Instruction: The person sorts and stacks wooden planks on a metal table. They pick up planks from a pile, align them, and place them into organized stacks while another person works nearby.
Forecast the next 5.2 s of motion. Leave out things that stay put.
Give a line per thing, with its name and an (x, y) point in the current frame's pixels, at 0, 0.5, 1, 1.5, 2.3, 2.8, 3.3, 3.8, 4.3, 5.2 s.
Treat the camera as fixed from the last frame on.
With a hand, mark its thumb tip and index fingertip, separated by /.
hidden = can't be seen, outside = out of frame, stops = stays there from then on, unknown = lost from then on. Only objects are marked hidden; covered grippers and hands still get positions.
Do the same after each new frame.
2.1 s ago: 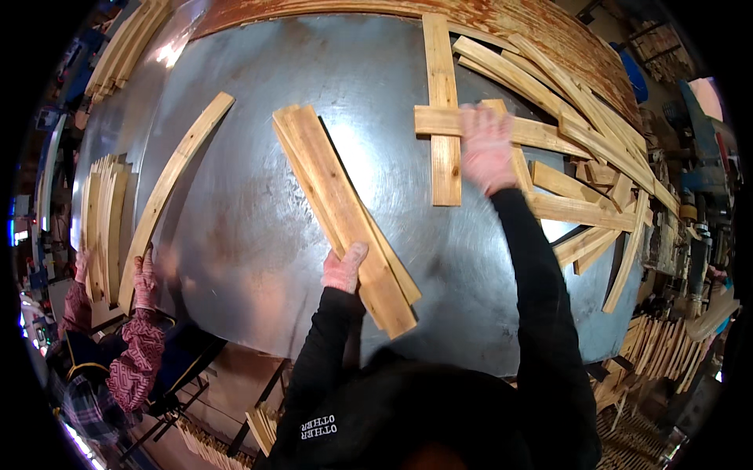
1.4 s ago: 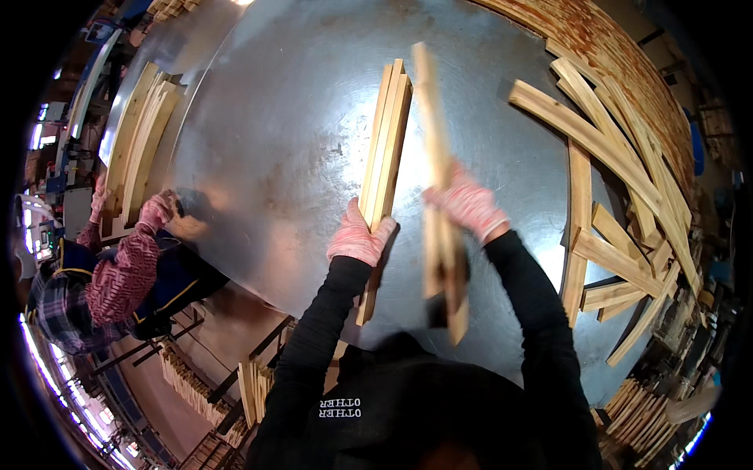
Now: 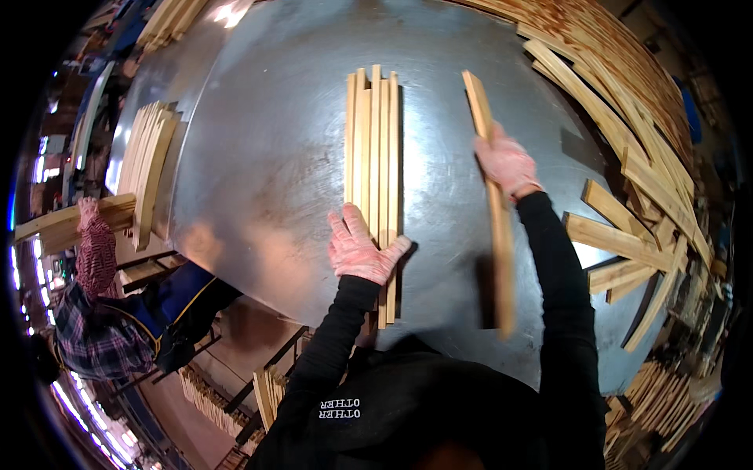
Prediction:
bundle of wooden planks: (373, 188) (371, 182) (348, 183) (291, 172) (267, 197) stops
curved wooden plank: (497, 200) (376, 180) hidden hidden hidden hidden hidden hidden hidden hidden
bundle of wooden planks: hidden hidden hidden hidden (437, 163) (458, 187) (444, 212) (427, 227) (439, 206) (471, 214)
curved wooden plank: hidden hidden hidden hidden (564, 108) (564, 108) (533, 110) (431, 157) (347, 166) (347, 166)
curved wooden plank: hidden hidden hidden hidden hidden (629, 222) (629, 222) (629, 222) (629, 222) (556, 252)
left hand: (406, 245)/(342, 208) (382, 244)/(335, 199) (331, 217)/(325, 213) (306, 239)/(261, 210) (419, 239)/(408, 199) (467, 200)/(449, 185) (388, 270)/(385, 238) (359, 226)/(346, 205) (400, 260)/(372, 214) (469, 249)/(436, 227)
right hand: (478, 138)/(493, 133) (443, 172)/(456, 160) (349, 223)/(369, 185) (340, 220)/(325, 200) (549, 143)/(566, 124) (487, 230)/(491, 219) (552, 174)/(563, 142) (591, 142)/(637, 123) (627, 182)/(635, 149) (521, 246)/(562, 228)

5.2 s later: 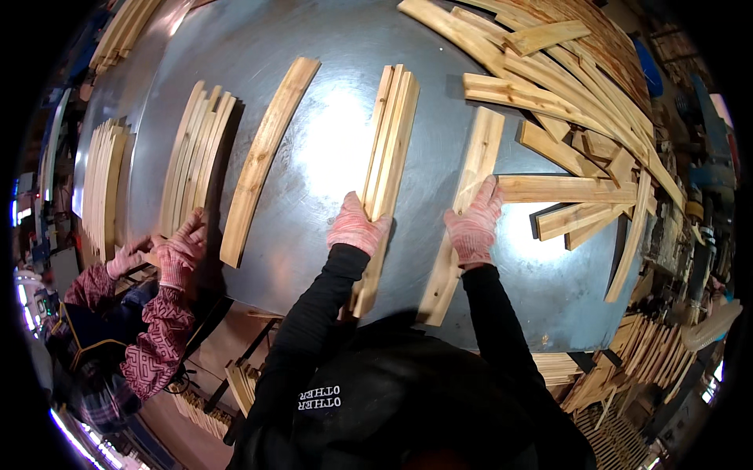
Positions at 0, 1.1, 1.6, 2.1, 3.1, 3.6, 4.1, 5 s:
bundle of wooden planks: (382, 182) (324, 183) (323, 184) (322, 175) (291, 179) (296, 152) (296, 152) hidden
wooden plank with dark knots: (471, 45) (427, 116) (361, 157) (325, 157) hidden hidden hidden hidden
curved wooden plank: hidden hidden hidden (563, 92) (455, 88) (374, 90) (344, 138) (345, 134)
curved wooden plank: hidden (456, 47) (456, 47) (456, 47) (456, 47) (468, 47) (467, 87) (405, 99)
curved wooden plank: hidden (539, 131) (539, 131) (539, 131) (539, 131) (539, 131) (518, 142) (476, 163)
left hand: (386, 218)/(351, 201) (333, 235)/(304, 210) (347, 229)/(293, 198) (338, 241)/(292, 214) (305, 267)/(261, 235) (372, 189)/(369, 171) (341, 223)/(325, 217) (408, 161)/(380, 138)
right hand: (446, 208)/(492, 184) (448, 137)/(429, 144) (360, 176)/(384, 176) (339, 259)/(350, 233) (460, 102)/(453, 60) (492, 65)/(522, 41) (479, 140)/(455, 145) (484, 160)/(468, 143)

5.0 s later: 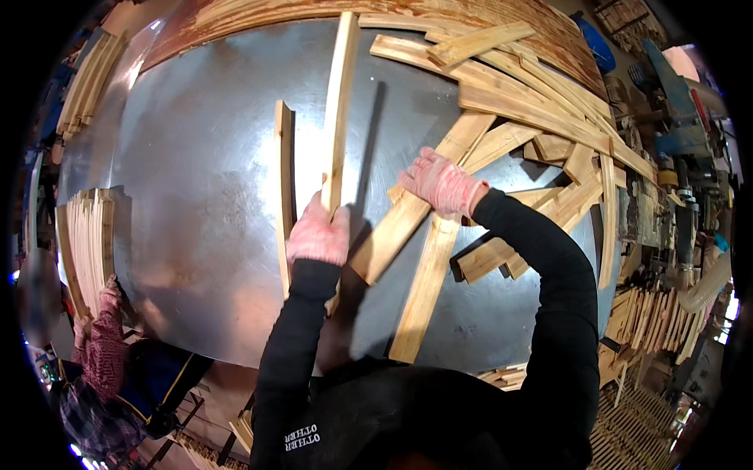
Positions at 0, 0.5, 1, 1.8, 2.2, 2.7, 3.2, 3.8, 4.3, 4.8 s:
curved wooden plank: (284, 194) (285, 216) (213, 210) (198, 230) (175, 231) (175, 231) (175, 231) (175, 231) hidden hidden
curved wooden plank: (337, 147) (343, 210) (343, 210) (343, 210) (343, 210) (280, 188) (327, 197) (241, 204) (248, 196) (233, 217)
curved wooden plank: (424, 194) (398, 242) (308, 196) (218, 224) (197, 227) (197, 227) (197, 227) (197, 227) hidden hidden
curved wooden plank: hidden hidden hidden (561, 112) (468, 123) (363, 215) (337, 200) (231, 197) (237, 195) (219, 219)
curved wooden plank: hidden hidden hidden hidden hidden (424, 116) (424, 116) (277, 165) (259, 209) (243, 230)
curved wooden plank: hidden hidden hidden hidden hidden hidden (503, 100) (503, 100) (386, 96) (310, 176)
left hand: (347, 209)/(318, 191) (278, 241)/(235, 225) (209, 277)/(205, 272) (206, 321)/(200, 313) (231, 294)/(202, 283) (271, 261)/(256, 238) (336, 295)/(300, 265) (255, 261)/(260, 256) (275, 242)/(257, 240) (259, 257)/(240, 257)
right hand: (428, 191)/(409, 177) (403, 259)/(372, 255) (384, 239)/(368, 239) (400, 101)/(403, 61) (415, 166)/(403, 153) (393, 156)/(443, 132) (348, 161)/(379, 141) (284, 185)/(293, 178) (399, 119)/(394, 79) (332, 198)/(319, 190)

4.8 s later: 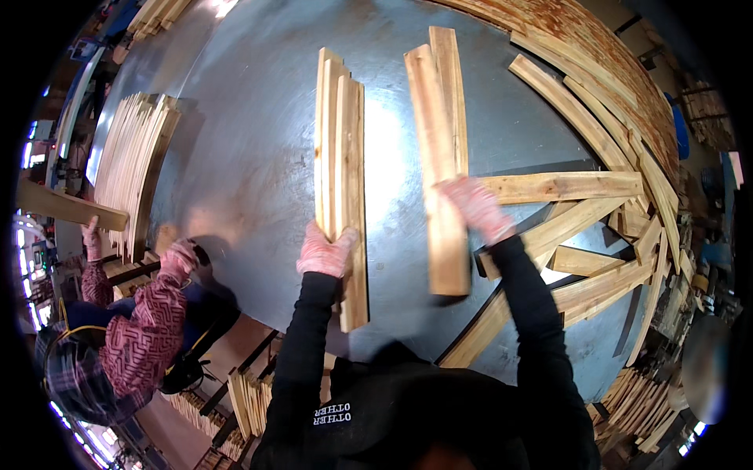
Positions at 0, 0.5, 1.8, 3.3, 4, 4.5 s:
curved wooden plank: (329, 176) (346, 178) (337, 212) (317, 200) (178, 188) (178, 188)
curved wooden plank: (338, 182) (365, 186) hidden hidden hidden hidden
curved wooden plank: (352, 200) (374, 192) hidden hidden hidden hidden
curved wooden plank: (440, 170) (410, 161) (235, 211) hidden hidden hidden
curved wooden plank: (565, 186) (565, 186) (560, 168) (481, 186) (408, 214) (234, 196)
curved wooden plank: hidden hidden hidden hidden (454, 169) (362, 213)
left hand: (351, 231)/(324, 221) (377, 234)/(330, 205) (251, 277)/(238, 257) (356, 291)/(301, 257) (420, 297)/(409, 255) (276, 270)/(264, 244)
right hand: (449, 199)/(438, 186) (393, 205)/(407, 182) (529, 178)/(524, 121) (461, 185)/(471, 191) (441, 182)/(430, 172) (339, 221)/(365, 232)

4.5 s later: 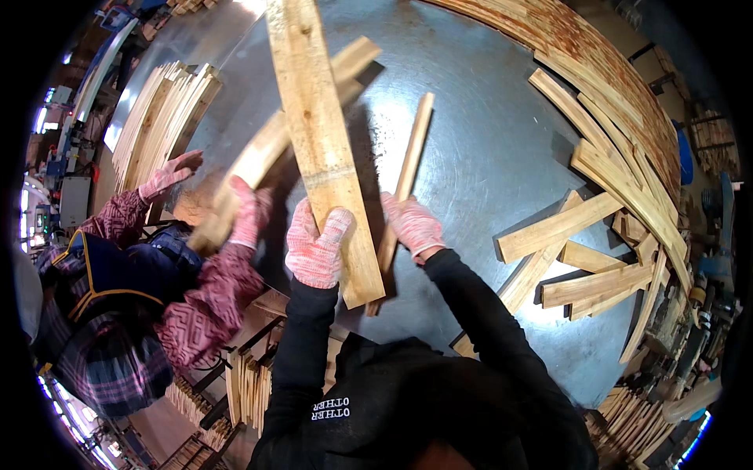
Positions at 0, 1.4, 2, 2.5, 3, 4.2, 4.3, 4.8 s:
curved wooden plank: (320, 141) (294, 212) (294, 212) (294, 212) (294, 212) hidden hidden hidden
curved wooden plank: (404, 194) (365, 171) (364, 180) (366, 183) (421, 150) (409, 200) stops
curved wooden plank: hidden (452, 179) (351, 166) (358, 167) (407, 136) (399, 183) stops
curved wooden plank: (562, 226) (562, 226) (518, 133) (467, 80) (433, 177) (450, 200) stops
curved wooden plank: hidden hidden hidden hidden hidden (500, 132) (493, 177) (467, 190)
curved wooden plank: hidden hidden hidden hidden hidden hidden (559, 151) (531, 156)
left hand: (343, 214)/(332, 193) (405, 232)/(399, 212) (368, 256)/(327, 233) (373, 256)/(351, 237) (424, 202)/(382, 168) (522, 244)/(516, 226) (513, 231)/(506, 224) (486, 278)/(475, 230)
right hand: (386, 195)/(404, 212) (456, 195)/(462, 204) (498, 152)/(499, 138) (504, 104)/(497, 77) (427, 179)/(435, 180) (551, 137)/(571, 106) (558, 169)/(577, 142) (545, 222)/(538, 197)

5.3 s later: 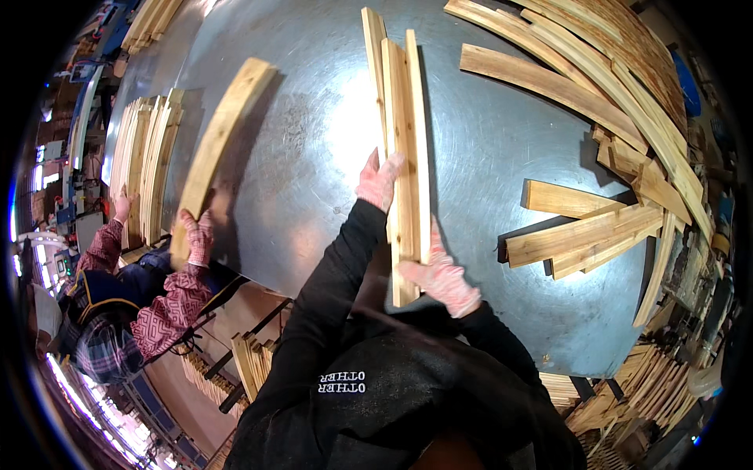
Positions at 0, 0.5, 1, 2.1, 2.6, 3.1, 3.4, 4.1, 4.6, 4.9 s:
curved wooden plank: (398, 164) (306, 158) (288, 172) (288, 172) (288, 172) (288, 172) (288, 172) hidden hidden hidden
curved wooden plank: (420, 153) (317, 158) (295, 179) (295, 179) (295, 179) hidden hidden hidden hidden hidden
curved wooden plank: hidden (533, 29) (473, 51) (427, 159) (394, 126) (379, 179) (369, 185) (369, 188) (335, 177) (283, 184)
reddish wooden plank: (559, 89) (559, 89) (559, 89) (535, 161) (423, 91) (372, 125) (353, 139) (362, 150) (341, 172) (294, 187)
curved wooden plank: (576, 233) (576, 233) (576, 233) (576, 233) (576, 233) (573, 225) (458, 170) (374, 165) (350, 175) (301, 192)
curved wooden plank: hidden hidden hidden hidden hidden hidden (601, 238) (601, 238) (601, 238) (616, 242)
left hand: (395, 165)/(385, 147) (306, 236)/(286, 218) (379, 170)/(357, 146) (427, 184)/(422, 179) (391, 179)/(364, 148) (373, 191)/(402, 178) (371, 199)/(376, 184) (395, 260)/(354, 215) (353, 230)/(324, 203) (287, 251)/(265, 228)
right hand: (403, 263)/(426, 217) (537, 92)/(561, 59) (480, 115)/(503, 83) (521, 147)/(566, 160) (435, 155)/(442, 134) (547, 246)/(556, 204) (449, 119)/(471, 108) (374, 175)/(409, 146) (390, 241)/(384, 213) (576, 255)/(573, 231)

